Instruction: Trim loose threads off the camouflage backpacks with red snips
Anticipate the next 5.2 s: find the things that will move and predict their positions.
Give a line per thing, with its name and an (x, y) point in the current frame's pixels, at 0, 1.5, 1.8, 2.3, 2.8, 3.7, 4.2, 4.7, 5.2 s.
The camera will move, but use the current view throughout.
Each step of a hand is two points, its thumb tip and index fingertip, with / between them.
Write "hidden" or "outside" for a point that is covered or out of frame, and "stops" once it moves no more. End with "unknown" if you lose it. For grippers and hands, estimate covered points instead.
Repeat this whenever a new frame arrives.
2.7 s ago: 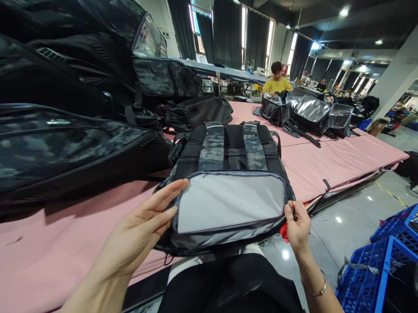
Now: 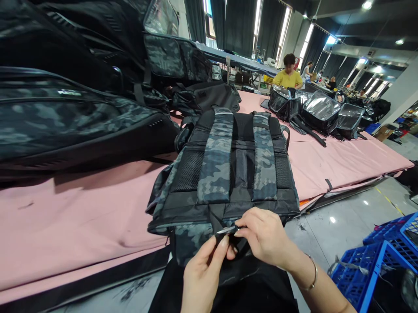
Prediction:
red thread snips: (235, 230) (248, 230) (240, 232) (288, 225) (276, 244) (276, 244) (275, 244) (276, 240) (261, 239)
left hand: (228, 241)/(229, 253) (221, 245)/(223, 237) (222, 245)/(224, 237) (230, 249)/(227, 229) (251, 239)/(249, 235) (252, 240)/(252, 237) (252, 242)/(252, 239) (253, 242)/(252, 238) (248, 246)/(252, 247)
right hand: (239, 229)/(235, 230) (239, 235)/(238, 229) (235, 234)/(233, 234) (282, 219)/(281, 219) (266, 246)/(268, 237) (267, 245)/(268, 238) (266, 245)/(268, 239) (268, 242)/(268, 240) (250, 235)/(259, 245)

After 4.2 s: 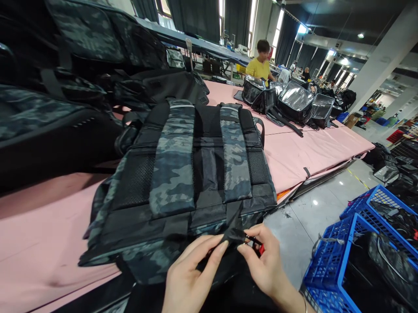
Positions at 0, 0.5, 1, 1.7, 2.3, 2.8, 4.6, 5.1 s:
camouflage backpack: (191, 181) (191, 182) (189, 183) (190, 183) hidden hidden hidden (150, 189)
red thread snips: (252, 243) (253, 238) (237, 241) (249, 241) (274, 228) (253, 231) (257, 215) (210, 225)
left hand: (224, 247)/(226, 243) (225, 248)/(226, 243) (221, 252)/(226, 253) (219, 251)/(216, 244) unknown
right hand: (243, 246)/(245, 239) (244, 243)/(245, 240) (224, 239)/(235, 248) (240, 248)/(241, 236) (266, 227)/(265, 223) (248, 236)/(248, 224) (251, 217)/(250, 210) (219, 227)/(204, 200)

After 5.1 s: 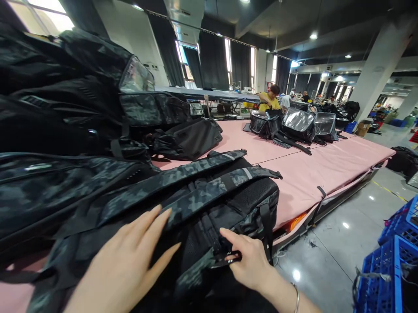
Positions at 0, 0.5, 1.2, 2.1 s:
camouflage backpack: (180, 226) (182, 236) (185, 236) (178, 245)
red thread snips: (229, 258) (231, 257) (237, 252) (174, 292)
right hand: (237, 260)/(222, 232) (237, 254)/(220, 233) (244, 252)/(226, 233) (170, 301)/(164, 300)

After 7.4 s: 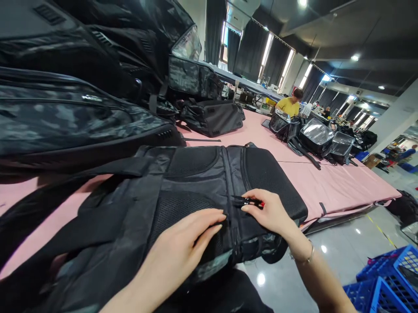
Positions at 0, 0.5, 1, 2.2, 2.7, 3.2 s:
camouflage backpack: (199, 198) (199, 198) (199, 198) (199, 198) (210, 212) hidden
red thread snips: (251, 202) (255, 214) (247, 238) (255, 234) (254, 217) (252, 200)
left hand: (215, 229)/(221, 223) (227, 231)/(226, 240) (222, 232)/(223, 245) outside outside unknown
right hand: (244, 208)/(242, 202) (248, 219)/(247, 211) (245, 248)/(247, 239) (250, 240)/(250, 226) unknown

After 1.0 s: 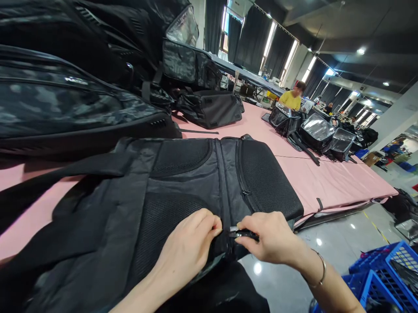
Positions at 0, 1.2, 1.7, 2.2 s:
camouflage backpack: (196, 196) (196, 196) (201, 206) hidden
red thread snips: (240, 233) (249, 229) (248, 211) (247, 194)
left hand: (213, 226)/(215, 239) outside outside unknown
right hand: (237, 243)/(240, 234) (244, 235)/(244, 221) unknown

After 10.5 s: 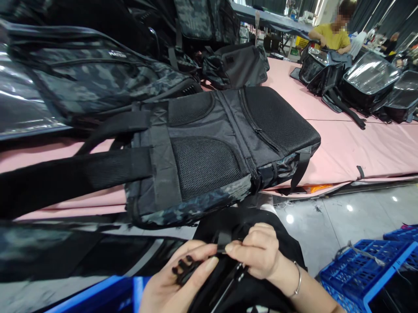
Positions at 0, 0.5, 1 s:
red thread snips: (239, 266) (245, 234) (237, 247)
left hand: (213, 260)/(211, 258) (203, 255)/(199, 254) (206, 255)/(201, 256)
right hand: (235, 247)/(226, 254) (235, 243)/(236, 225) (229, 256)/(230, 244)

